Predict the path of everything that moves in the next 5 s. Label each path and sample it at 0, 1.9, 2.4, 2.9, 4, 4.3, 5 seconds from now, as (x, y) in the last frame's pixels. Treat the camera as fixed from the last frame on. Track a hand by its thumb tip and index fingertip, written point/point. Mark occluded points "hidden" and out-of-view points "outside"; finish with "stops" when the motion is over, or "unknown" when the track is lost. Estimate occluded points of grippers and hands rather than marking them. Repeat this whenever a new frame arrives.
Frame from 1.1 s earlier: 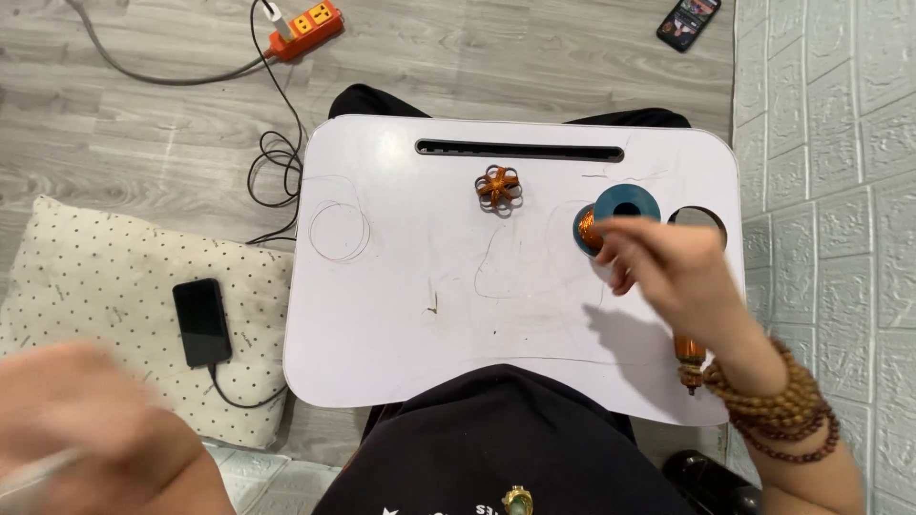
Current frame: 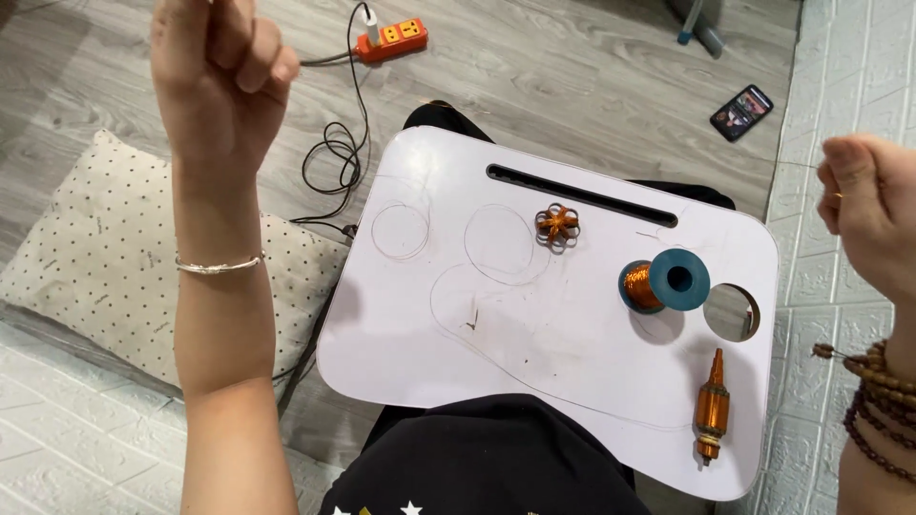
thin copper wire strand: (465, 272) (472, 269) (473, 267) (475, 265) (470, 277) (494, 299) (474, 375)
left hand: outside/(213, 33) (323, 149)/(338, 144) (324, 205)/(290, 165) (355, 197)/(350, 195) (362, 172)/(363, 166) (512, 194)/(503, 188) (597, 259)/(578, 222)

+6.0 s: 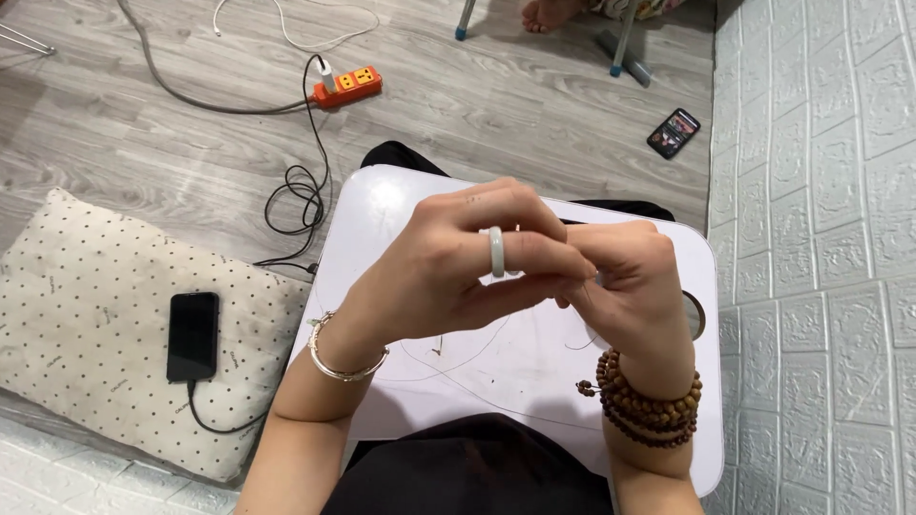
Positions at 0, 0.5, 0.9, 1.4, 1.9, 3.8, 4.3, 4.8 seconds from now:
thin copper wire strand: (472, 358) (517, 401) (455, 259) (455, 258) (453, 300) (450, 314) (472, 305) (473, 297)
left hand: (573, 295)/(581, 283) (597, 351)/(617, 353) (607, 373)/(601, 386) (615, 374)/(626, 381) (382, 130)/(371, 129) outside unknown
right hand: (544, 272)/(541, 280) (557, 311)/(556, 307) (571, 324)/(579, 325) (562, 316)/(557, 319) (497, 247)/(493, 260) (650, 149)/(640, 162) (631, 102)/(630, 119) (588, 83)/(592, 103)

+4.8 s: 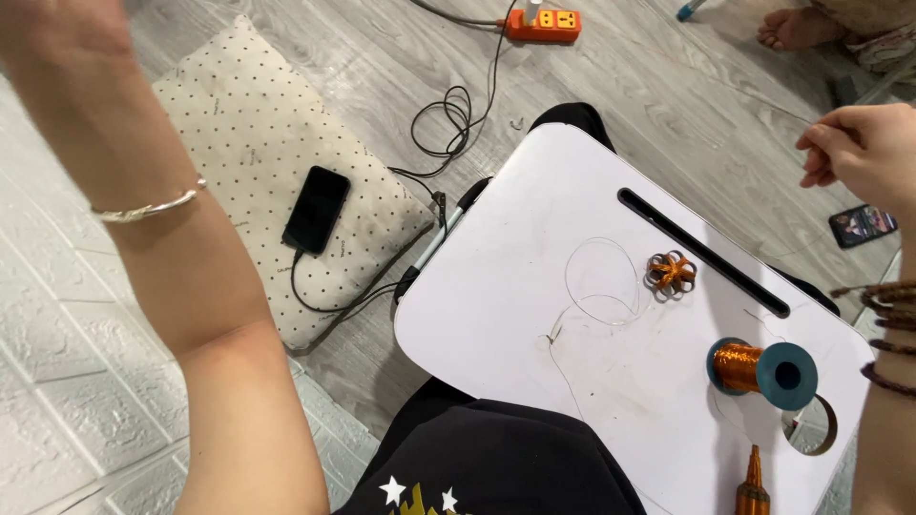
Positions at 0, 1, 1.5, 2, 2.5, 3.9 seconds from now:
thin copper wire strand: (590, 300) (580, 289) (552, 295) (560, 415) (674, 370) (704, 376)
left hand: (241, 16)/(236, 24) (438, 96)/(442, 87) (417, 209)/(422, 199) (603, 364)/(647, 313) (574, 374)/(538, 364) (686, 349)/(691, 360)
right hand: (820, 131)/(809, 155) (731, 297)/(725, 279) (620, 416)/(608, 382) (627, 449)/(623, 431) (743, 461)/(744, 438) (721, 409)/(705, 403)

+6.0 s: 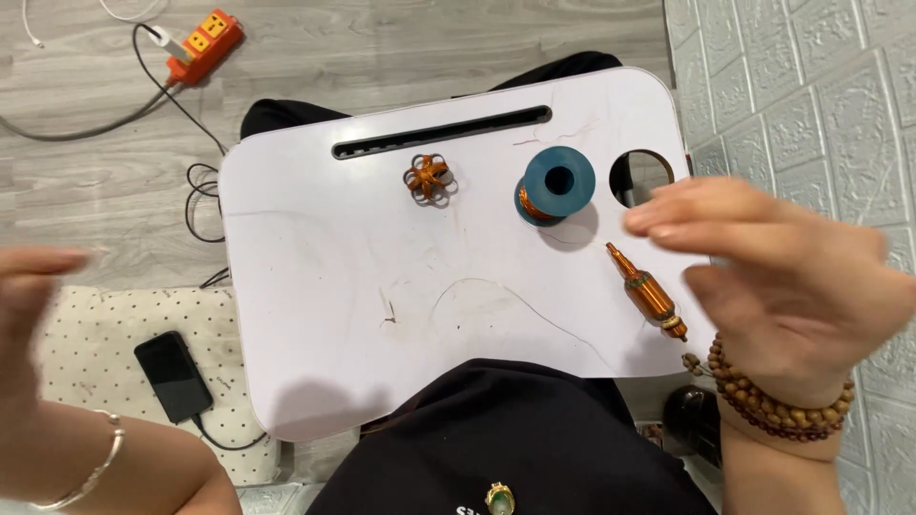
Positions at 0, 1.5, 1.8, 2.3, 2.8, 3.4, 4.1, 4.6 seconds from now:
flower-shaped metal core wound with copper: (428, 177) (433, 182) (418, 174) (382, 138) (408, 148) (447, 154) (461, 175) (475, 185)
thin copper wire strand: (479, 282) (440, 232) (440, 220) (507, 137) (496, 173) (483, 191) (483, 226) (475, 248)
left hand: (30, 266)/(65, 270) (435, 204)/(420, 162) (430, 195)/(414, 160) (405, 201)/(366, 87) (409, 216)/(370, 135) (441, 226)/(370, 173) (430, 221)/(393, 198) (449, 219)/(426, 212)
right hand: (673, 267)/(671, 236) (499, 216)/(486, 223) (500, 212)/(485, 220) (535, 187)/(510, 190) (515, 214)/(493, 205) (498, 228)/(486, 216) (511, 252)/(502, 233) (501, 270)/(491, 259)

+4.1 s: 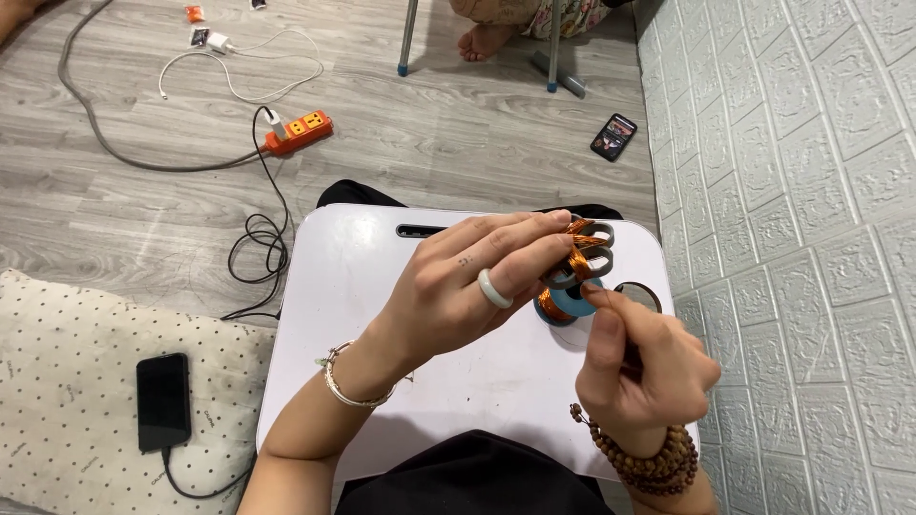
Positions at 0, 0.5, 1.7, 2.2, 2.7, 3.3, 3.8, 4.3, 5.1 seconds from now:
flower-shaped metal core wound with copper: (580, 248) (586, 256) (590, 289) (599, 302) (594, 305) (582, 270) (572, 245) (579, 254) (547, 238)
thin copper wire strand: (585, 285) (580, 297) (604, 304) (607, 291) (601, 282) (586, 228) (617, 264) (600, 279) (456, 353)
left hand: (556, 271)/(564, 243) (570, 272)/(581, 257) (580, 297)/(567, 307) (583, 322)/(597, 317) (575, 315)/(596, 304) (571, 286)/(582, 280) (561, 253)/(573, 254) (561, 269)/(562, 259) (538, 256)/(530, 216)
right hand: (605, 306)/(597, 293) (598, 316)/(590, 308) (611, 300)/(628, 295) (613, 301)/(623, 283) (602, 293)/(611, 274) (598, 275)/(588, 249) (637, 286)/(639, 270) (600, 304)/(617, 291) (548, 323)/(533, 315)

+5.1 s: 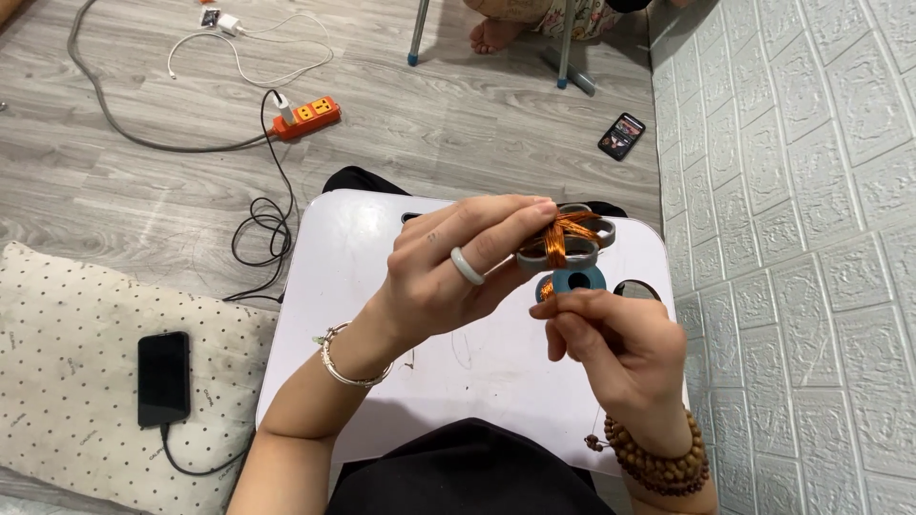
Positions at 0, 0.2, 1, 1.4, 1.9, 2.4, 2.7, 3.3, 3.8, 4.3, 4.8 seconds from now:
flower-shaped metal core wound with copper: (564, 236) (551, 238) (530, 253) (559, 218) (521, 260) (551, 249) (508, 301) (554, 203) (518, 253) (569, 206) (520, 314)
thin copper wire strand: (465, 348) (547, 281) (564, 257) (512, 312) (548, 256) (527, 286) (533, 286) (555, 356) (544, 249) (533, 256) (539, 298)
copper-wound motor armature: (650, 380) (650, 380) (650, 380) (650, 380) (650, 380) (650, 380) (650, 380) hidden hidden hidden (602, 342)
left hand: (552, 254)/(549, 214) (543, 269)/(542, 208) (524, 267)/(508, 260) (547, 246)/(556, 204) (513, 281)/(508, 264) (534, 276)/(544, 236) (497, 321)/(495, 302) (545, 226)/(548, 186) (535, 269)/(535, 234) (560, 229)/(558, 188) (512, 328)/(506, 311)
right hand: (559, 322)/(544, 313) (564, 298)/(554, 287) (569, 261)/(578, 266) (544, 273)/(531, 279) (559, 256)/(554, 255) (537, 288)/(521, 276) (548, 285)/(545, 283) (532, 253)/(516, 259) (535, 273)/(530, 263) (553, 261)/(539, 258) (553, 277)/(552, 293)

